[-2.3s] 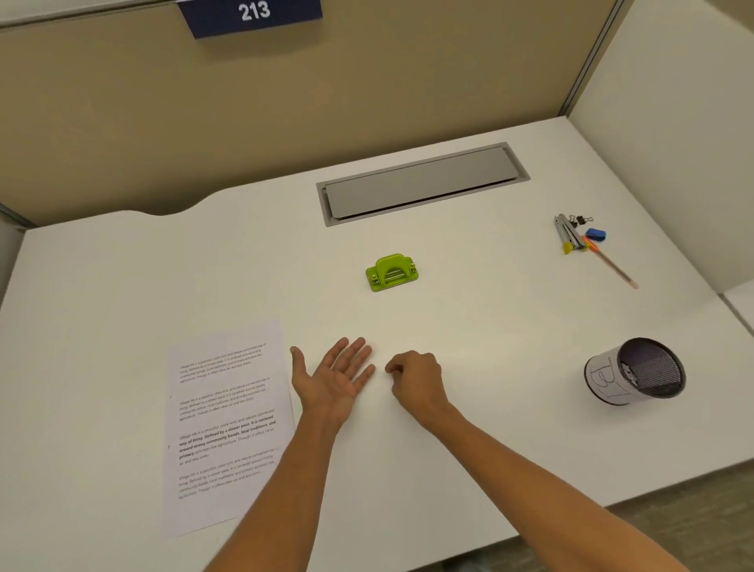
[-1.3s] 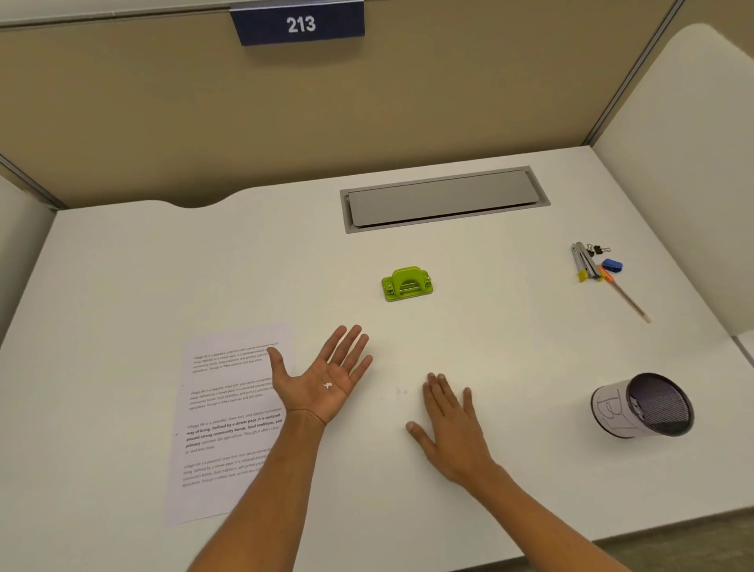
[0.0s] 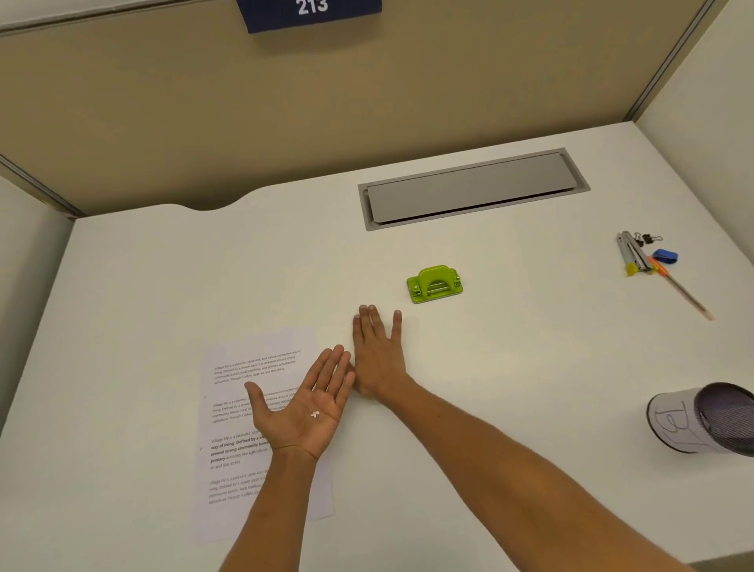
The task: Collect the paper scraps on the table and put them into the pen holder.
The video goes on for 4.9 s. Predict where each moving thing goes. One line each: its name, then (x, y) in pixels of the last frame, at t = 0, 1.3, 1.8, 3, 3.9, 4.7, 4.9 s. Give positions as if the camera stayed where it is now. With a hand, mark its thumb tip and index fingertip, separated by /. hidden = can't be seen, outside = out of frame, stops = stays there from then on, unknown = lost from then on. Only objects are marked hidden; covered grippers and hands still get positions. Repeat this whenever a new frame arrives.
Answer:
small white paper scraps: (315, 414) (354, 429) (378, 440) (389, 418) (381, 432) (395, 441) (399, 444)
left hand: (262, 370)/(339, 356) (304, 384)/(375, 365) (332, 390)/(404, 378) (341, 377)/(411, 357) (327, 395)/(397, 368) (338, 409)/(406, 374) (341, 411)/(408, 376)
right hand: (346, 356)/(360, 313) (438, 391)/(430, 357) (491, 442)/(478, 438) (498, 429)/(513, 388) (457, 396)/(450, 350) (450, 411)/(447, 384) (445, 406)/(450, 405)

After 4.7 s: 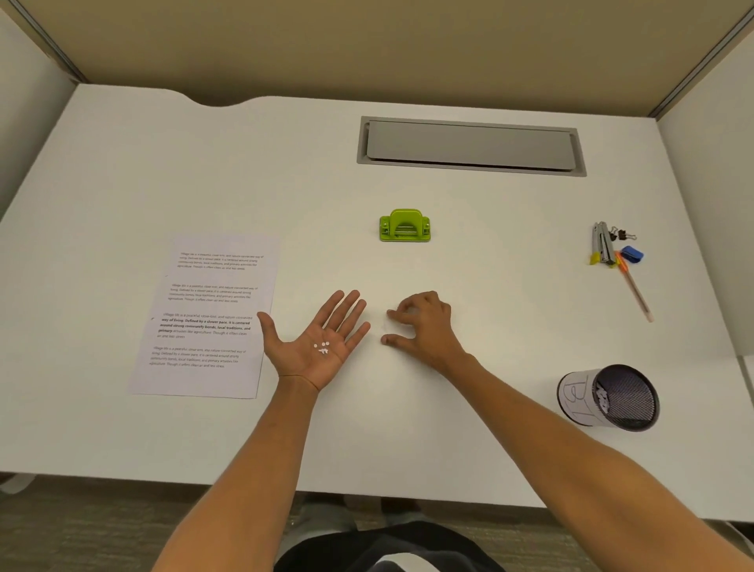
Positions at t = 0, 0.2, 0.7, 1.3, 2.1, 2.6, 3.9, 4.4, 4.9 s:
small white paper scraps: (322, 347) (324, 350) (339, 346) (365, 341) (320, 326) (342, 317) (430, 328) (479, 336) (619, 377)
left hand: (275, 303)/(350, 296) (277, 306)/(351, 298) (297, 299)/(369, 297) (320, 285)/(406, 292) (278, 273)/(340, 297) (307, 265)/(382, 278) (389, 267)/(474, 282) (443, 267)/(537, 297) (607, 297)/(685, 346)
right hand: (382, 339)/(388, 317) (380, 334)/(385, 335) (403, 314)/(406, 324) (387, 315)/(375, 309) (407, 337)/(413, 349) (423, 343)/(424, 343) (455, 307)/(437, 295) (656, 244)/(544, 262) outside/(733, 346)

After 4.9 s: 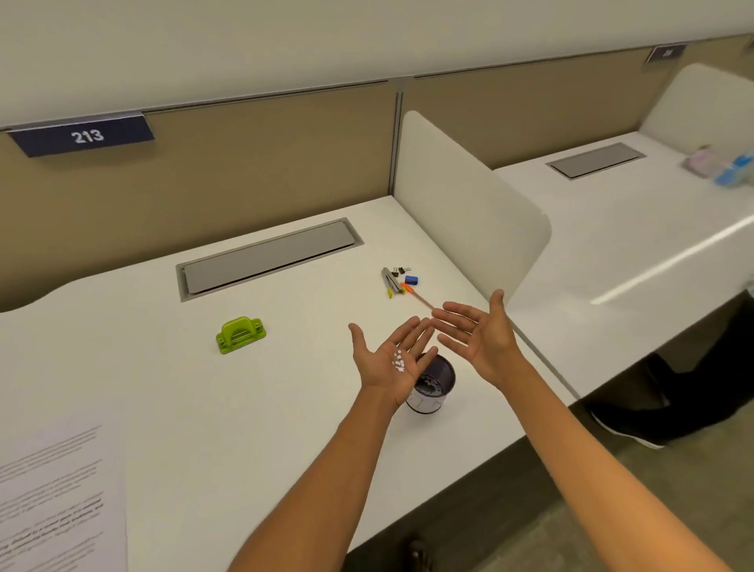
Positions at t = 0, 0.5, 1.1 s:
small white paper scraps: (398, 361) (433, 359) hidden
left hand: (360, 315)/(423, 322) (422, 318)/(447, 321) (420, 317)/(415, 314)
right hand: (496, 288)/(442, 309) (470, 328)/(445, 319) (431, 385)/(430, 334)

